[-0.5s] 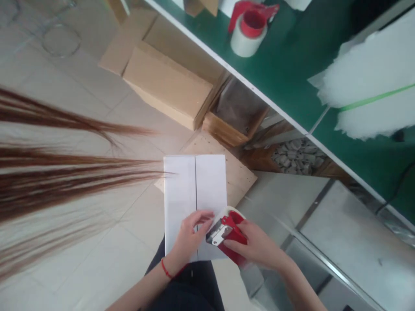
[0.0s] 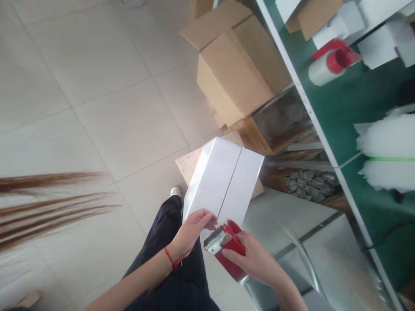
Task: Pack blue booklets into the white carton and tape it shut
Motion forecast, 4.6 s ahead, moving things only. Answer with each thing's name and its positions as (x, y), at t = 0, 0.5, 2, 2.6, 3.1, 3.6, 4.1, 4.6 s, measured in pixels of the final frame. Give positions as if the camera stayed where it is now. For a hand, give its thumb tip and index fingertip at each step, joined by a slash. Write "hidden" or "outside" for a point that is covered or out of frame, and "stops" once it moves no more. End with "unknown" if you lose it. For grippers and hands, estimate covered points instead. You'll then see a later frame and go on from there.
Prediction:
white carton: (222, 186) (222, 186) (222, 186) (222, 186) (223, 188) (227, 188) (276, 196) (234, 190)
red tape dispenser: (227, 248) (232, 246) (256, 242) hidden hidden (259, 236) (266, 223) (264, 217)
left hand: (214, 213)/(215, 223) (197, 213)/(197, 222) (183, 194)/(174, 191) (183, 198)/(185, 196) (192, 195)/(195, 192) (230, 240)/(241, 220) (240, 238)/(250, 220) (262, 158)/(253, 148)
right hand: (221, 250)/(230, 258) (224, 244)/(234, 250) (250, 238)/(256, 248) unknown

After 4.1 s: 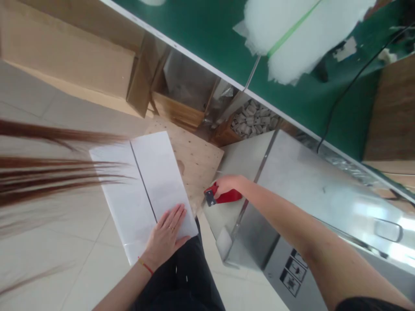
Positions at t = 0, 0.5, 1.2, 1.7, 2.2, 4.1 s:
white carton: (144, 194) (149, 197) (137, 206) (153, 187) (151, 184) (143, 203)
red tape dispenser: (222, 194) (217, 188) (210, 181) (207, 181) (206, 175) (206, 172)
left hand: (189, 235)/(186, 212) (165, 140)/(153, 135) (111, 168)/(102, 154) (189, 210)/(192, 205) (191, 210)/(192, 205) (190, 197)/(186, 192)

